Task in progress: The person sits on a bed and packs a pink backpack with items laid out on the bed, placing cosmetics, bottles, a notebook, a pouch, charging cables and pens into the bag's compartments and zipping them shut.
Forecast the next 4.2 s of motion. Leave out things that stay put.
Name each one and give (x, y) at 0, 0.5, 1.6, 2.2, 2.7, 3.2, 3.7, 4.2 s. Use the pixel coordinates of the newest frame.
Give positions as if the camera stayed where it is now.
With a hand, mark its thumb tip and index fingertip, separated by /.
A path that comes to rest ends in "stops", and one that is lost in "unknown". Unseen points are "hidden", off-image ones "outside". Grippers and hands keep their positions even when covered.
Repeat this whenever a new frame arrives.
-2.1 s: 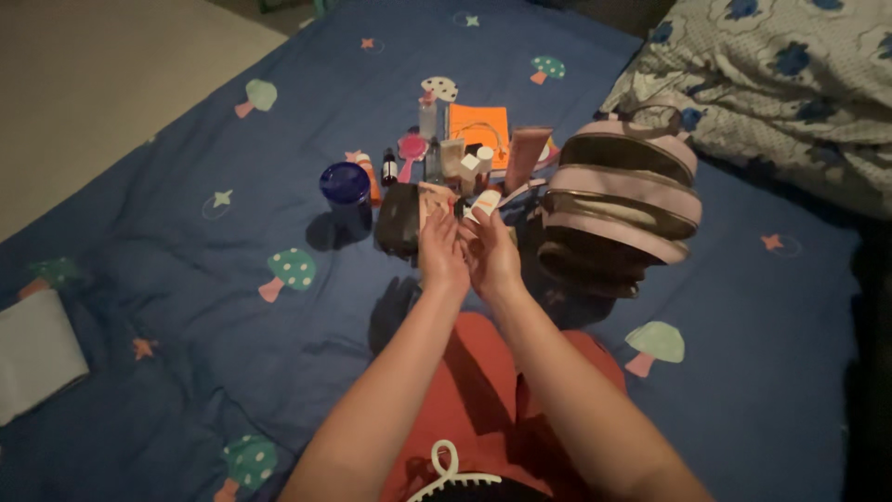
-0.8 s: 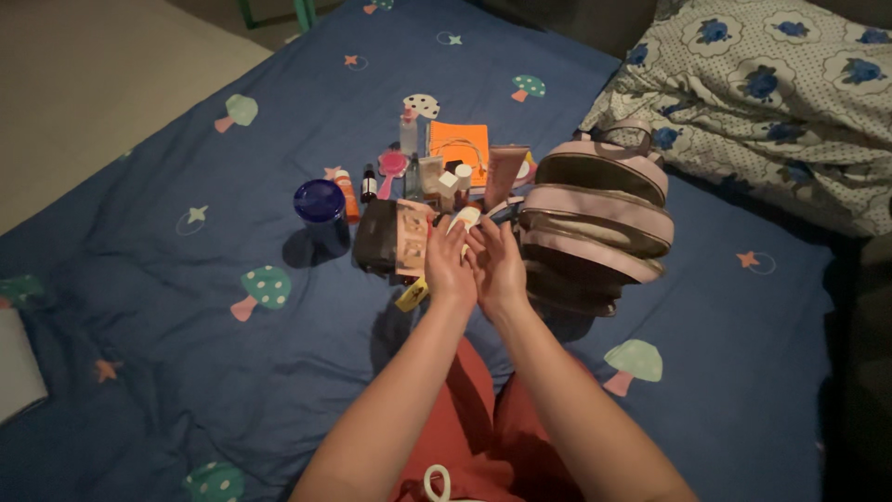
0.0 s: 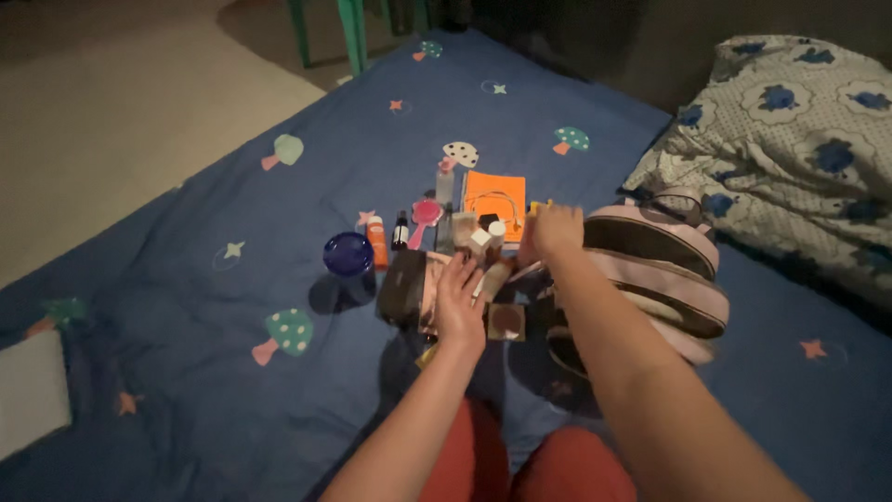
pink backpack: (649, 286) (649, 286) (643, 307) (643, 306) (641, 306) (650, 301) stops
large pink tube: (534, 240) (635, 189) (602, 276) (604, 274) (607, 276) (612, 279) stops
bottle with round white cap: (496, 234) (496, 234) (496, 234) (496, 234) (496, 234) (496, 234) (498, 246) (512, 224)
left hand: (448, 269)/(461, 255) (559, 261)/(561, 246) (606, 302)/(603, 300) (608, 301)/(605, 297) (601, 291)/(593, 274) (531, 295)/(514, 276) (495, 308)/(489, 296) (494, 269)/(488, 258)
right hand: (534, 219)/(537, 205) (664, 185)/(637, 189) (611, 272)/(609, 271) (613, 272)/(612, 266) (601, 269)/(604, 248) (517, 238)/(508, 213) (496, 252)/(498, 233) (507, 238)/(514, 213)

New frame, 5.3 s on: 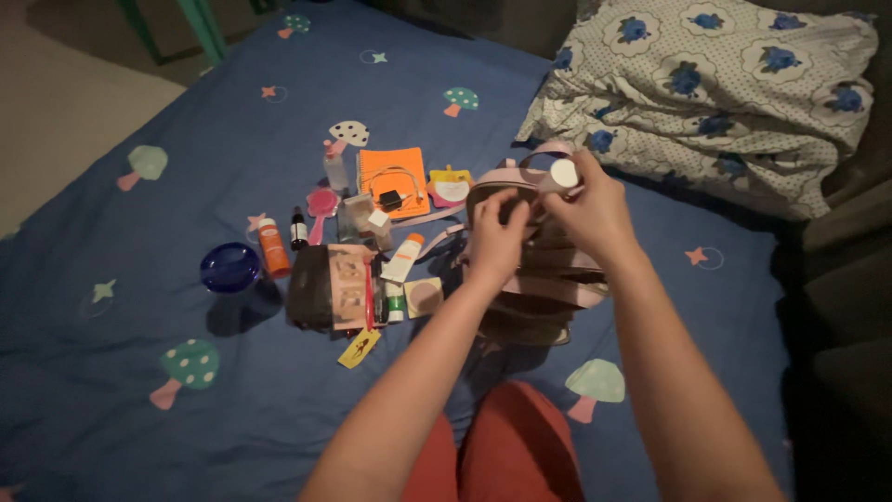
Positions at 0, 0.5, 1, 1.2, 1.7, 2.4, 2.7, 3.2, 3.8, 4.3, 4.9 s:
bottle with round white cap: (560, 179) (555, 230) hidden hidden hidden hidden hidden hidden hidden hidden hidden
slim box with square white top: (379, 227) (379, 227) (379, 227) (379, 227) (379, 227) (379, 227) (379, 227) (379, 227) (383, 229) (380, 230) (392, 199)
left hand: (525, 205)/(513, 193) (543, 256)/(535, 259) (547, 269)/(538, 271) (547, 272)/(541, 272) (547, 261)/(538, 240) (379, 191)/(404, 164) (349, 213)/(368, 190) (339, 261)/(356, 242) (342, 274)/(350, 263) (344, 272)/(349, 265) (406, 239)/(393, 217)
right hand: (544, 194)/(562, 168) (553, 239)/(549, 217) (532, 250)/(535, 232) (527, 244)/(525, 229) (543, 244)/(549, 240) (496, 153)/(454, 147) (457, 177)/(415, 172) (402, 242)/(410, 220) (389, 246)/(399, 231) (384, 253)/(390, 236) (395, 230)/(400, 217)

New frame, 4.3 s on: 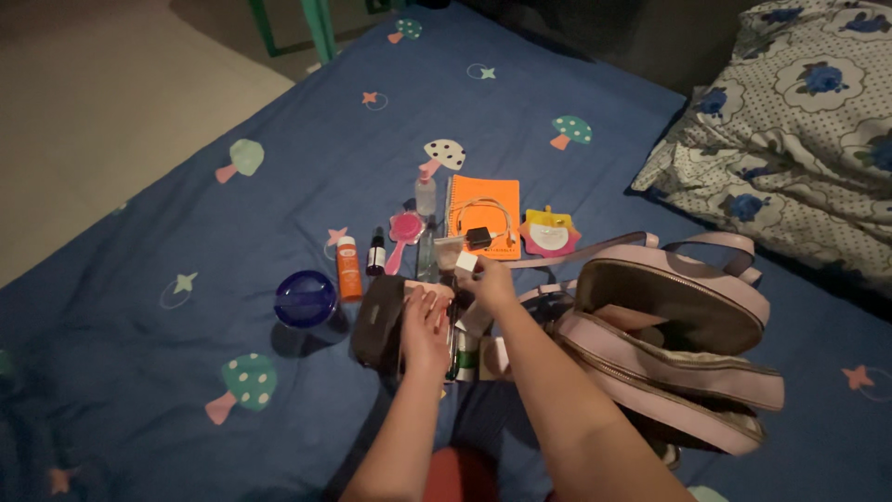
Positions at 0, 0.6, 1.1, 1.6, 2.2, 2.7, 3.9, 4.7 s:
pink backpack: (666, 346) (666, 346) (666, 346) (649, 334) (646, 335) (645, 340) (673, 347) (673, 347)
slim box with square white top: (466, 268) (508, 268) (698, 304) (816, 335) hidden hidden hidden hidden
left hand: (416, 298)/(421, 289) (492, 283)/(483, 256) (597, 283)/(602, 235) (664, 296)/(662, 257) (669, 297)/(667, 251) (668, 322)/(665, 270) (511, 215)/(527, 191) (418, 264)/(421, 255)
right hand: (460, 283)/(468, 265) (486, 277)/(492, 261) (627, 261)/(625, 238) (718, 301)/(727, 278) (661, 302)/(656, 260) (607, 302)/(621, 266) (595, 211)/(565, 203) (464, 255)/(472, 236)

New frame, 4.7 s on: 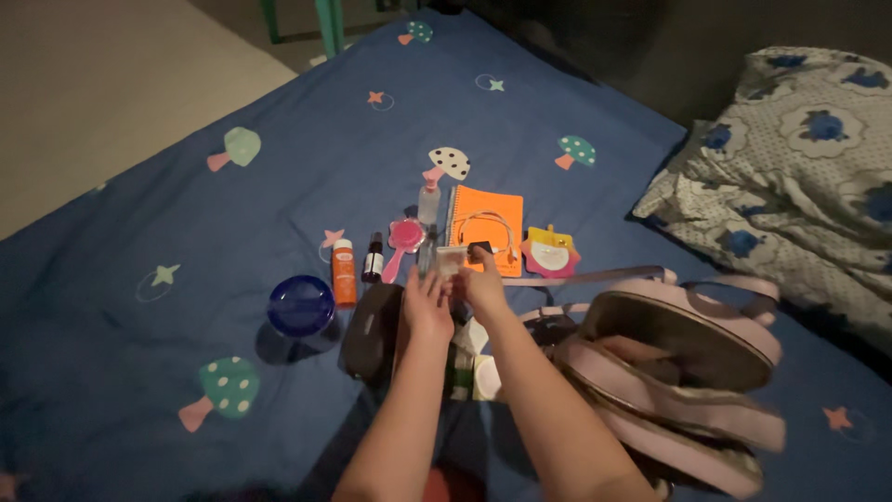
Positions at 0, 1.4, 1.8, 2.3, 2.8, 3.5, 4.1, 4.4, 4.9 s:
pink backpack: (672, 379) (672, 379) (640, 366) (651, 368) (641, 363) (648, 369) (672, 379) stops
beige cosmetic tube: (452, 264) (715, 278) (706, 321) hidden hidden hidden hidden hidden hidden
left hand: (412, 271)/(415, 262) (613, 243)/(629, 240) (637, 263)/(650, 269) (644, 270)/(644, 268) (628, 273)/(638, 276) (630, 273)/(636, 275) (505, 240)/(518, 237) (471, 279)/(480, 275) (464, 302)/(463, 305)
right hand: (460, 266)/(468, 247) (699, 270)/(697, 256) (688, 312)/(692, 296) (633, 317)/(629, 308) (613, 320)/(608, 323) (625, 328)/(624, 321) (512, 236)/(514, 233) (488, 281)/(501, 275) (474, 300)/(494, 298)

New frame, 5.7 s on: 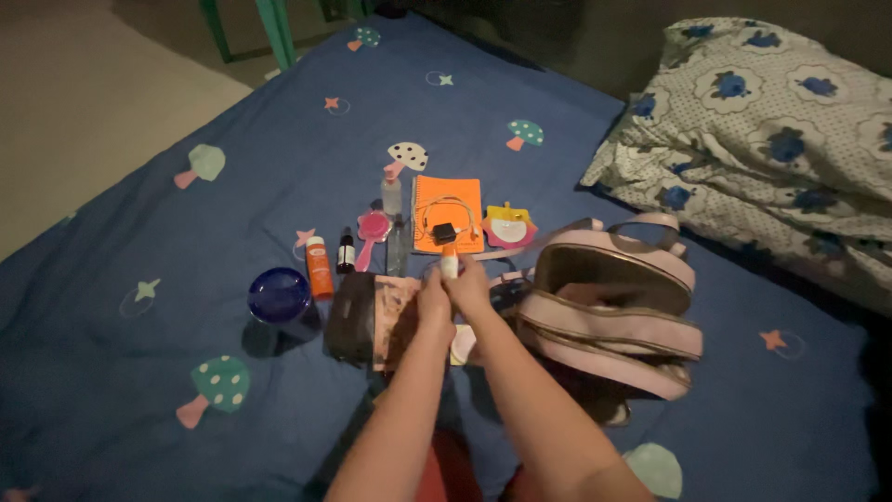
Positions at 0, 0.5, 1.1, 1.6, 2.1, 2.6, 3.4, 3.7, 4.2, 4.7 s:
white tube with orange cap: (449, 264) (460, 228) (549, 220) (644, 234) (672, 284) hidden hidden hidden hidden hidden
left hand: (434, 267)/(445, 263) (444, 230)/(455, 232) (525, 203)/(539, 201) (614, 211)/(637, 215) (611, 269)/(610, 274) (600, 280)/(608, 269) (591, 281)/(589, 265) (613, 258)/(612, 250) (510, 204)/(511, 187) (442, 280)/(450, 282)
right hand: (439, 267)/(456, 251) (458, 219)/(467, 212) (549, 195)/(562, 175) (643, 243)/(657, 200) (677, 289)/(686, 245) (616, 278)/(612, 274) (565, 289)/(565, 294) (601, 250)/(600, 243) (506, 234)/(509, 203) (451, 302)/(453, 278)

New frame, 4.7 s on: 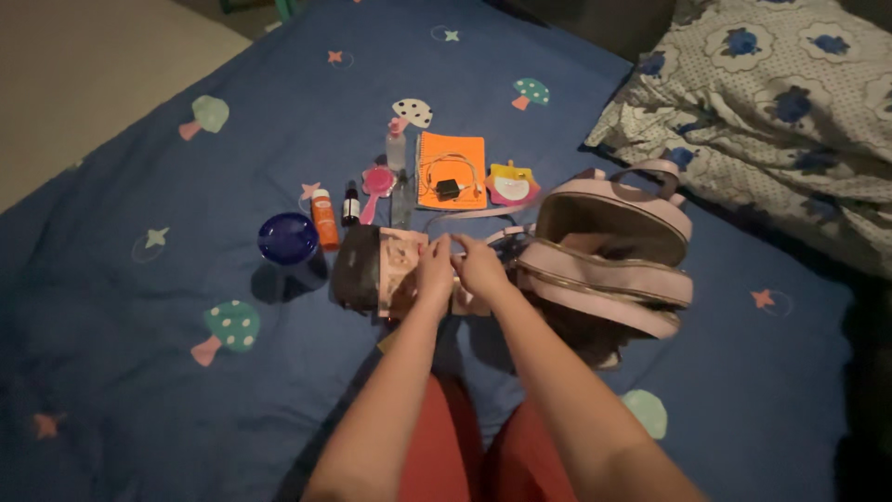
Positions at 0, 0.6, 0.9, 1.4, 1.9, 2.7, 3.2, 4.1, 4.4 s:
pink backpack: (605, 265) (605, 265) (605, 265) (605, 265) (605, 265) (590, 270) (584, 267) (605, 272) (605, 272)
white and green tube: hidden (448, 273) (446, 274) (476, 196) (601, 152) (648, 232) hidden hidden hidden
left hand: (444, 238)/(452, 241) (435, 259)/(443, 262) (437, 260)/(437, 260) (467, 197)/(466, 190) (577, 156)/(575, 140) (632, 216)/(632, 204) (613, 257)/(608, 259) (623, 207)/(631, 200) (573, 172)/(579, 159)
right hand: (453, 259)/(455, 237) (444, 279)/(459, 266) (439, 276)/(449, 277) (476, 199)/(485, 191) (594, 151)/(600, 138) (646, 237)/(645, 230) (608, 232)/(609, 219) (619, 218)/(617, 197) (559, 202)/(573, 173)

